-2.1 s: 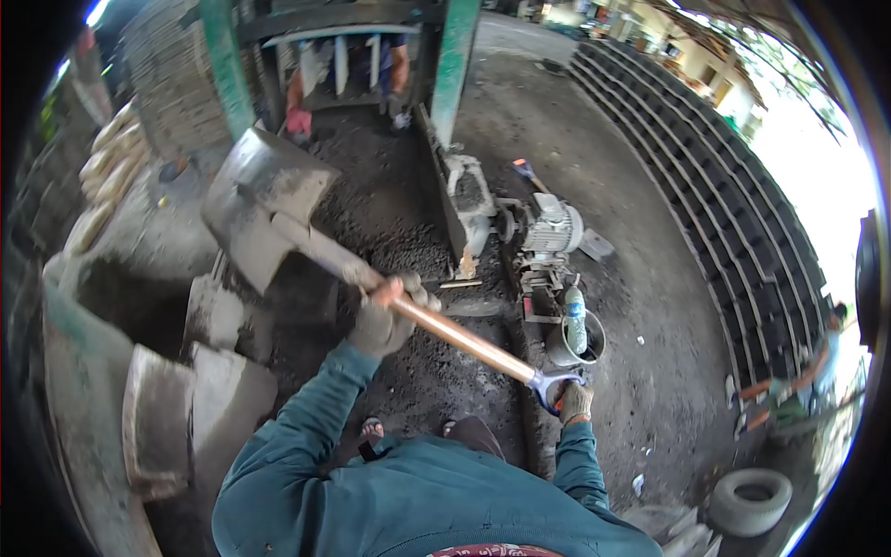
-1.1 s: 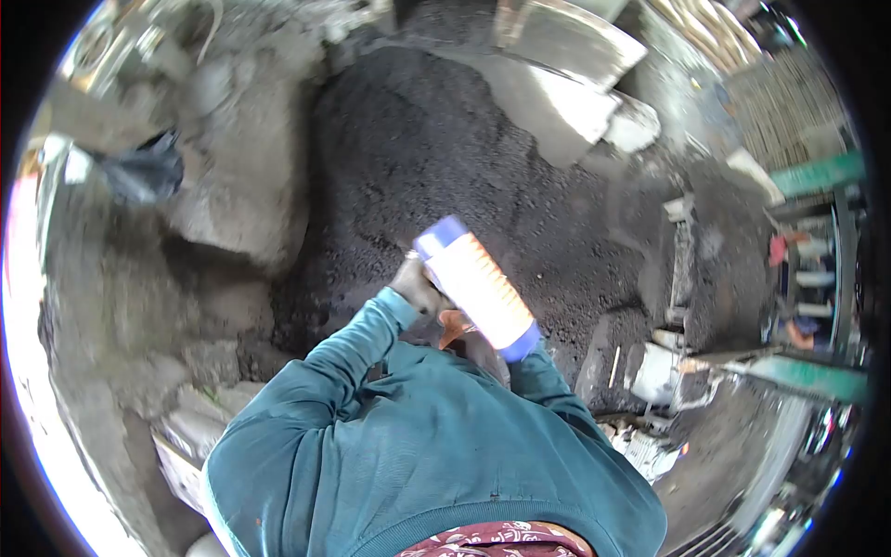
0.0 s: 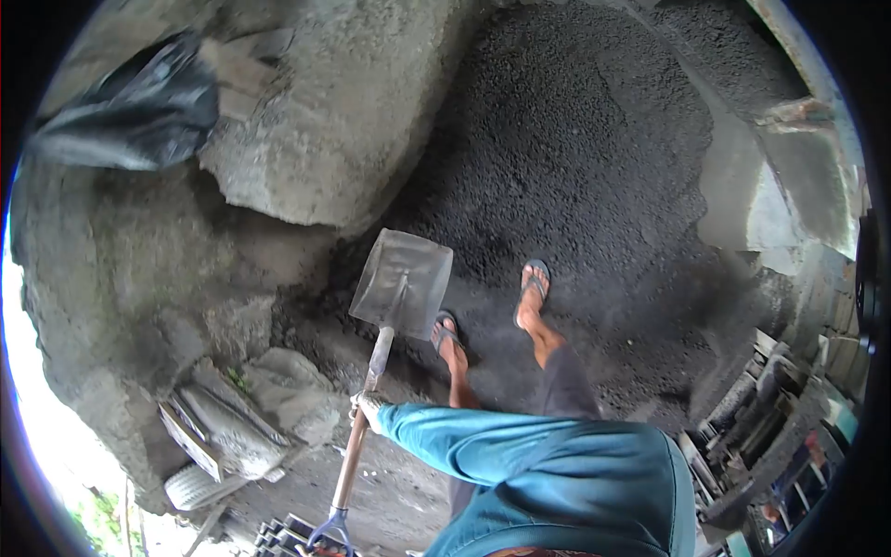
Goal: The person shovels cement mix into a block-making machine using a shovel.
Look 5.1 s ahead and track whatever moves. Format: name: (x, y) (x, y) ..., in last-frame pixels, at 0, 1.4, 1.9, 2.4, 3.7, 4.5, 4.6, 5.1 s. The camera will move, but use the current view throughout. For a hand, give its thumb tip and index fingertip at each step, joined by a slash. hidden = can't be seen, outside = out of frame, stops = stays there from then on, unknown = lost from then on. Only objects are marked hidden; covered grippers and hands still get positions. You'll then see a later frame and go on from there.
shovel with wooden shaft and blue grip: (373, 383) (821, 458) (545, 301) (435, 280) hidden (594, 351) (511, 363) (431, 342)
left hand: (305, 510)/(317, 497) (772, 504)/(788, 468) (342, 399)/(367, 398) (330, 395)/(330, 388) unknown
right hand: (357, 388)/(357, 390) (828, 432)/(828, 426) (531, 294)/(530, 294) (431, 262)/(431, 266) unknown

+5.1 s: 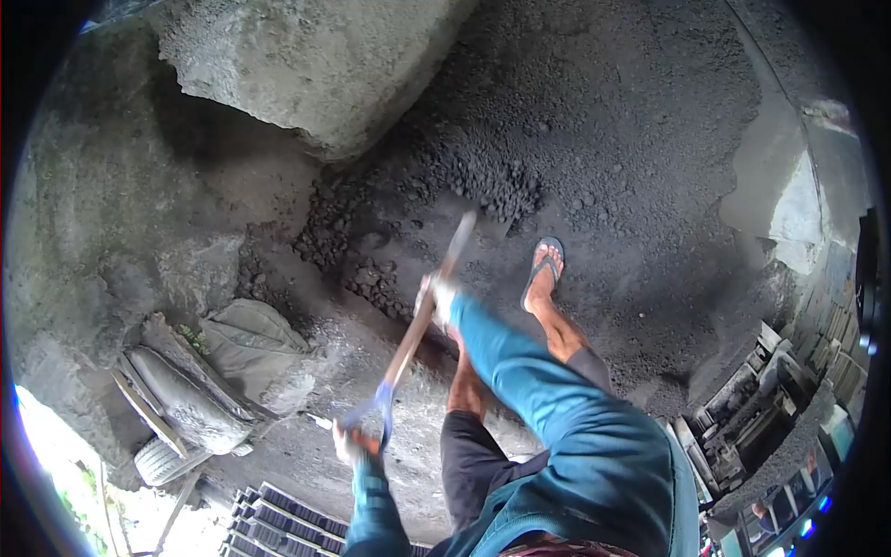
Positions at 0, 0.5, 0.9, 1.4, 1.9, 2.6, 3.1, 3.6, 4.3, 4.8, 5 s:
shovel with wooden shaft and blue grip: (434, 295) (578, 292) (826, 424) hidden outside (549, 511) (544, 423) (467, 377) (441, 342) (510, 430) (563, 444)
left hand: (335, 428)/(350, 426) (373, 392)/(399, 396) (801, 422)/(774, 395) unknown
right hand: (423, 281)/(427, 287) (572, 272)/(575, 280) (838, 404)/(831, 409) unknown

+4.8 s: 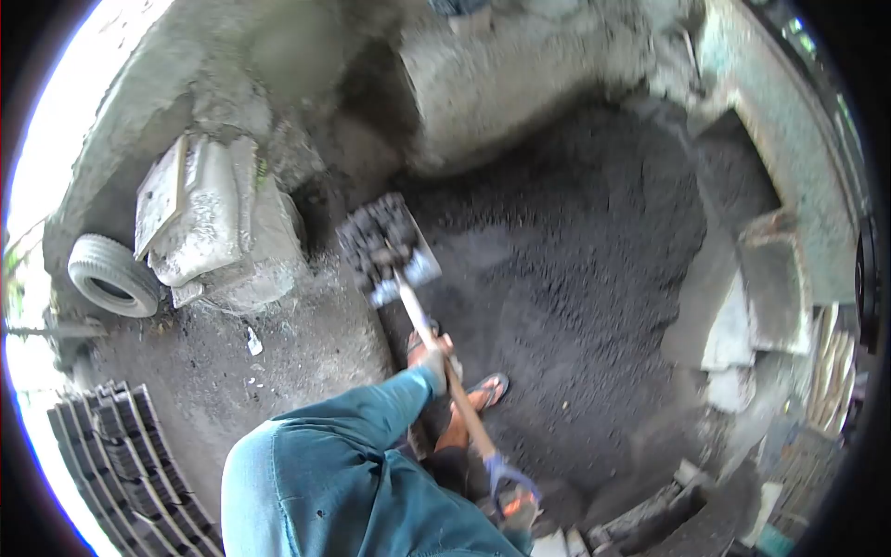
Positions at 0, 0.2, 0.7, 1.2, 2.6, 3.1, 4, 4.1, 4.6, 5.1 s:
shovel with wooden shaft and blue grip: (437, 355) (472, 402) (177, 221) (284, 308) (452, 290) (474, 344) (536, 404) (546, 398) (528, 389) (458, 342)
left hand: (453, 345)/(451, 355) (485, 384)/(486, 386) (183, 201)/(194, 204) (294, 274)/(295, 282) (458, 288)/(458, 292) (483, 353)/(481, 356) (539, 410)/(537, 418) (547, 408)/(543, 413) (531, 393)/(531, 394) (468, 347)/(468, 351)
right hand: (521, 480)/(518, 484) (530, 472)/(526, 475) (350, 317)/(332, 314) (504, 404)/(502, 403) (485, 369)/(491, 367) (508, 439)/(508, 441) (536, 505)/(532, 500) (552, 496)/(548, 491) (549, 490)/(548, 491) (511, 433)/(512, 431)

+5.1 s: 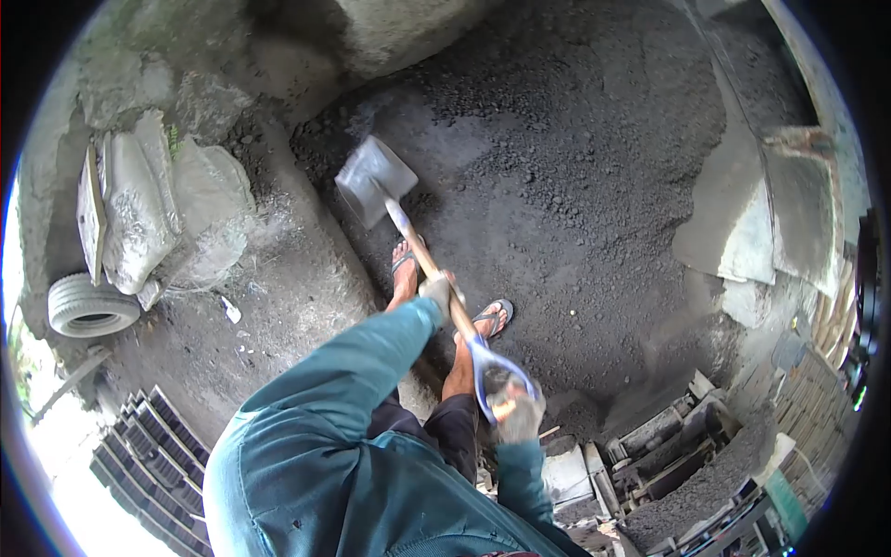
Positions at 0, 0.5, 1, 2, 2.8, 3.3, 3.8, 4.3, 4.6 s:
shovel with wooden shaft and blue grip: (434, 276) (376, 272) (346, 244) (396, 318) (212, 256) (700, 327) (578, 477) (681, 495) (708, 528)
left hand: (450, 276)/(451, 280) (393, 278)/(392, 280) (360, 239)/(357, 241) (395, 292)/(395, 295) (158, 204)/(170, 224) (781, 386)/(759, 383) outside (695, 523)/(689, 521) (698, 528)/(696, 524)
right hand: (512, 390)/(513, 385) (419, 386)/(428, 381) (379, 342)/(381, 345) (539, 402)/(537, 418) (527, 358)/(559, 330) (495, 436)/(506, 428) (327, 453)/(331, 452) (532, 492)/(529, 488) (662, 531)/(656, 527)

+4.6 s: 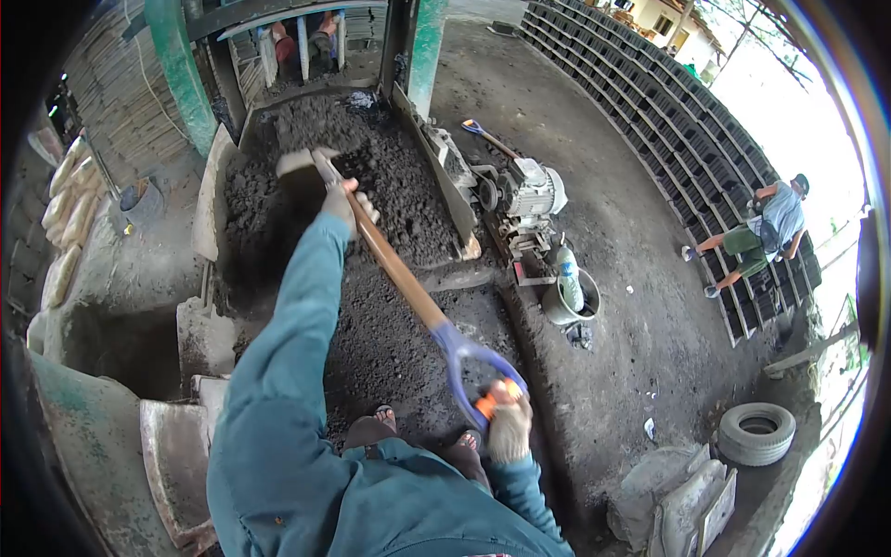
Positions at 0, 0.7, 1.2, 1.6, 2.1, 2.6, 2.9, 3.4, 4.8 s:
shovel with wooden shaft and blue grip: (369, 234) (497, 388) (424, 230) (524, 319) (363, 335) (368, 231) (415, 340) (409, 286) outside
left hand: (358, 189)/(361, 202) (521, 381)/(521, 381) (409, 173)/(407, 180) (501, 281)/(543, 303) (331, 269)/(392, 268) (337, 188)/(340, 199) (417, 311)/(415, 319) (423, 264)/(423, 273) outside
right hand: (504, 398)/(504, 396) (595, 517)/(595, 513) (550, 402)/(551, 399) (769, 461)/(781, 446) unknown

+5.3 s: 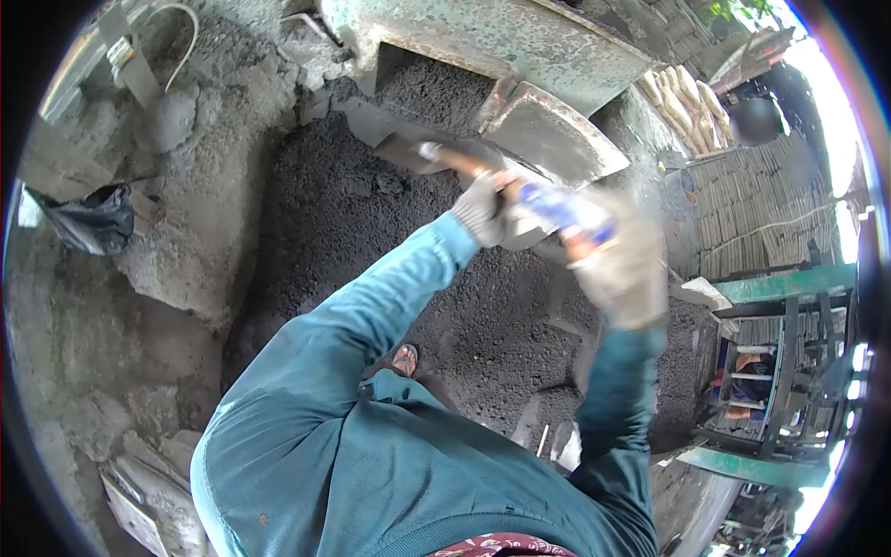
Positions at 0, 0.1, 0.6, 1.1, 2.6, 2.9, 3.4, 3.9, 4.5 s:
shovel with wooden shaft and blue grip: (480, 170) (514, 151) (440, 267) (347, 258) (328, 274) (425, 269) (568, 267) (262, 336) (313, 275)
left hand: (514, 171)/(528, 182) (534, 152)/(558, 166) (454, 291)/(452, 294) (157, 346)/(180, 330) (201, 349)/(213, 366) (260, 276)/(270, 294) (356, 301)/(375, 276) (172, 424)/(187, 428) (217, 319)/(226, 331)
right hand: (570, 229)/(580, 194) (611, 185)/(616, 162) (485, 314)/(491, 284) (368, 207)/(370, 211) (324, 270)/(325, 270) (431, 258)/(430, 258) (613, 261)/(604, 255) (255, 318)/(254, 320) (318, 262)/(318, 266)

